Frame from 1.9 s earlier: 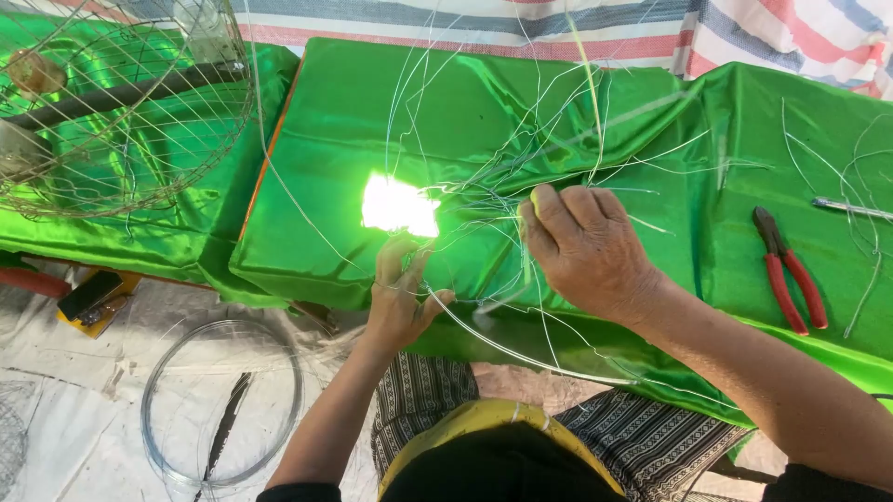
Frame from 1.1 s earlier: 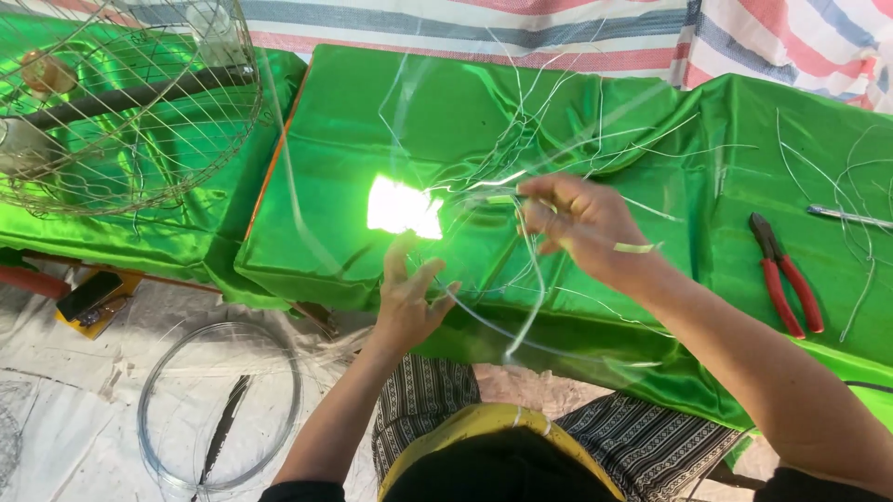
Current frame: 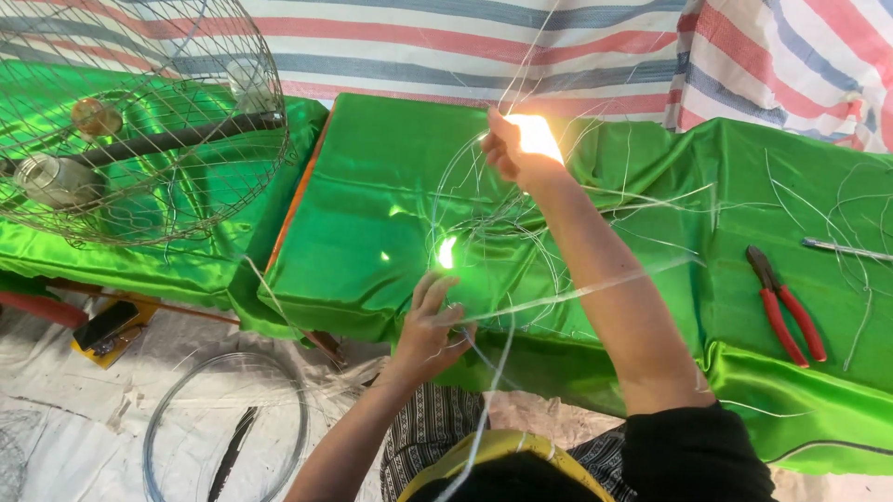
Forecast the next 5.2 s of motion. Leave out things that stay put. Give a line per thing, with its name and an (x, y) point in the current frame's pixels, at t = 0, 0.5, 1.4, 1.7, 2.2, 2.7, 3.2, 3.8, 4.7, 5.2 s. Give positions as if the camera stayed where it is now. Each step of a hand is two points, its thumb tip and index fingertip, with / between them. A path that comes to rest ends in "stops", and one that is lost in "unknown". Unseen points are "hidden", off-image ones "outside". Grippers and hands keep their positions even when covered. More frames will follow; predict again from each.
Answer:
bundle of thin silver wires being woven into a frame: (481, 240) (502, 232) (502, 241) (494, 237) (501, 236) (507, 237) stops
left hand: (471, 324)/(464, 319) (492, 323)/(479, 315) (499, 304)/(485, 298) (500, 307)/(485, 298) (503, 295)/(478, 286) (498, 286)/(473, 277) (498, 297)/(480, 271) (491, 283)/(488, 274) stops
right hand: (490, 112)/(486, 146) (520, 105)/(511, 148) (526, 247)/(531, 247) (488, 262)/(500, 241) (554, 277)/(542, 271) (599, 343)/(584, 338) (593, 308)/(590, 312) (607, 243)/(597, 267) (579, 246)/(584, 258) (571, 249)/(572, 253)

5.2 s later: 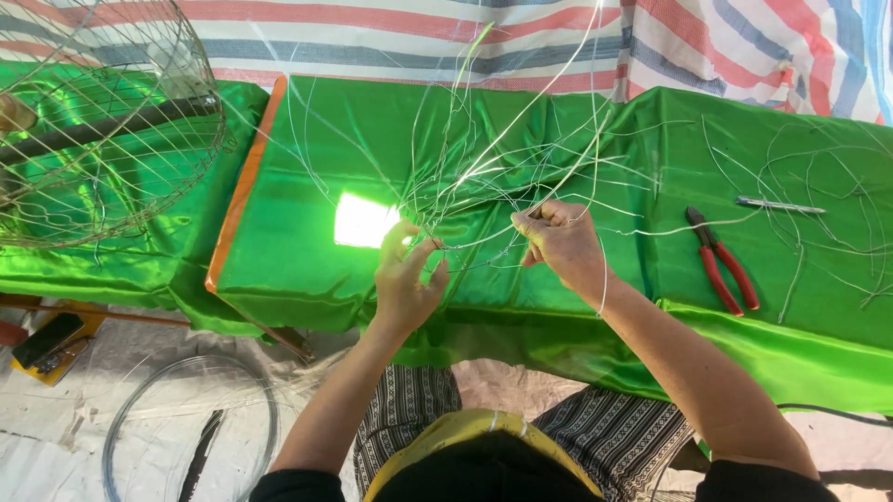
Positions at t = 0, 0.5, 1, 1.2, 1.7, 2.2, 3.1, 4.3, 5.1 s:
left hand: (440, 258)/(439, 244) (468, 273)/(478, 246) (457, 263)/(477, 232) (453, 262)/(473, 232) (459, 260)/(467, 243) (457, 262)/(465, 237) (456, 264)/(456, 264) (450, 270)/(455, 266) (455, 277)/(459, 273)
right hand: (514, 217)/(515, 222) (512, 217)/(513, 223) (518, 220)/(520, 240) (521, 230)/(520, 247) (479, 184)/(464, 187) (465, 178)/(458, 189) (492, 178)/(494, 171) (519, 122)/(557, 93) (512, 176)/(519, 145)

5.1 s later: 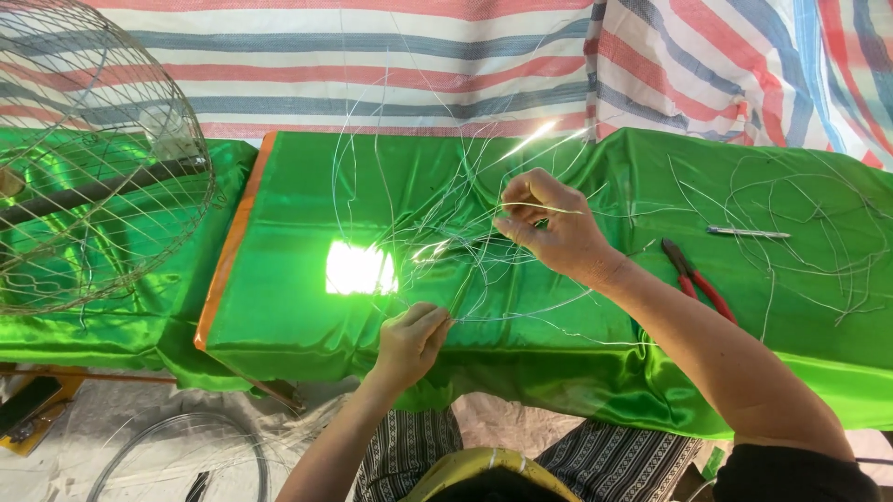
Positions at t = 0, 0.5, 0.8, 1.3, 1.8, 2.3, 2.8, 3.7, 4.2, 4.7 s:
left hand: (449, 319)/(452, 315) (449, 317)/(450, 312) (440, 313)/(443, 308) (442, 314)/(444, 311) (437, 309)/(439, 308) (432, 306)/(433, 307) (432, 297)/(433, 299) (428, 297)/(430, 299) (436, 301)/(440, 303) (441, 300)/(442, 301)
right hand: (498, 222)/(503, 194) (477, 220)/(481, 192) (502, 230)/(500, 188) (516, 225)/(518, 201) (506, 241)/(542, 220) (515, 234)/(553, 237) (567, 240)/(557, 225) (658, 205)/(663, 169) (659, 217)/(650, 202) (590, 242)/(573, 235)

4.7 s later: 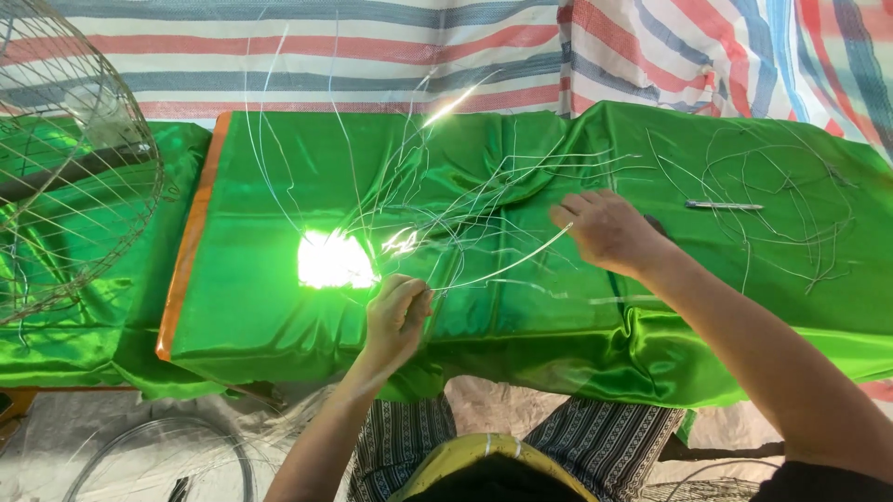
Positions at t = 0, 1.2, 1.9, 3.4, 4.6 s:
left hand: (427, 291)/(429, 292) (415, 287)/(418, 289) (431, 279)/(433, 285) (442, 285)/(442, 284) (429, 288)/(429, 267)
right hand: (576, 223)/(558, 216) (518, 249)/(499, 269) (441, 372)/(442, 359) (438, 280)/(438, 272) (431, 289)/(444, 287)

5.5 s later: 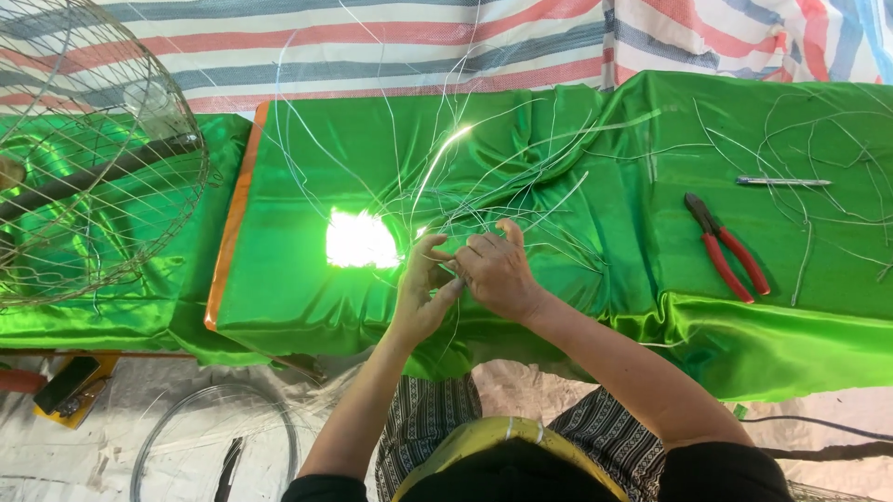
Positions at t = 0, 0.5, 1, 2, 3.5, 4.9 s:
bundle of thin silver wires being woven into a frame: (446, 223) (446, 222) (447, 223) (445, 221) (440, 228) (420, 218)
left hand: (461, 280)/(443, 238) (457, 288)/(435, 235) (448, 259)/(454, 257) (457, 268)/(460, 265) (455, 294)/(455, 273) (405, 270)/(407, 268)
right hand: (449, 257)/(465, 262) (443, 246)/(461, 258) (500, 270)/(500, 269) (524, 238)/(499, 250) (544, 239)/(521, 246) (473, 312)/(451, 300)

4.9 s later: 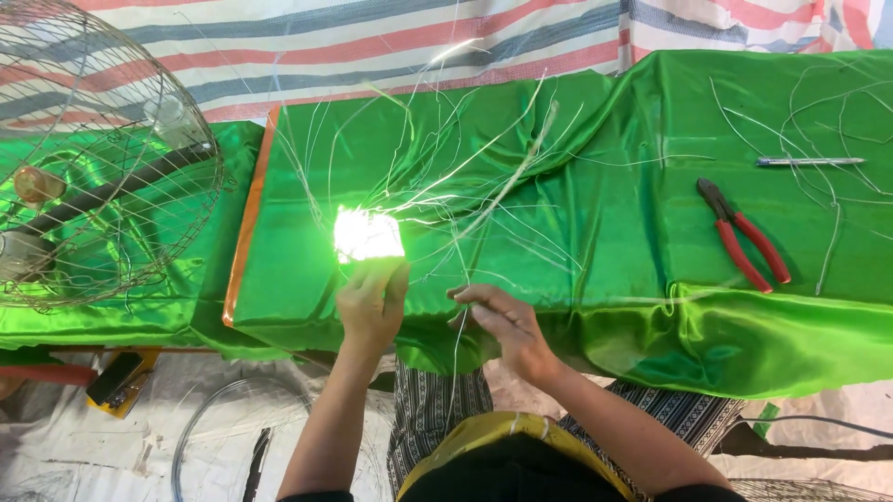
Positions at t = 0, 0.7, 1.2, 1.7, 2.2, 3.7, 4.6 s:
bundle of thin silver wires being woven into a frame: (416, 216) (418, 217) (421, 220) (418, 220) (411, 221) (401, 214) (388, 208)
left hand: (404, 268)/(406, 266) (422, 284)/(419, 280) (431, 287)/(431, 281) (435, 280)/(432, 274) (430, 281)/(411, 255) (429, 264)/(427, 243) (399, 259)/(402, 261)
right hand: (470, 308)/(449, 297) (567, 185)/(555, 193) (568, 144)/(574, 183) (519, 263)/(496, 214) (480, 312)/(467, 289) (428, 245)/(444, 246) (465, 234)/(500, 132)

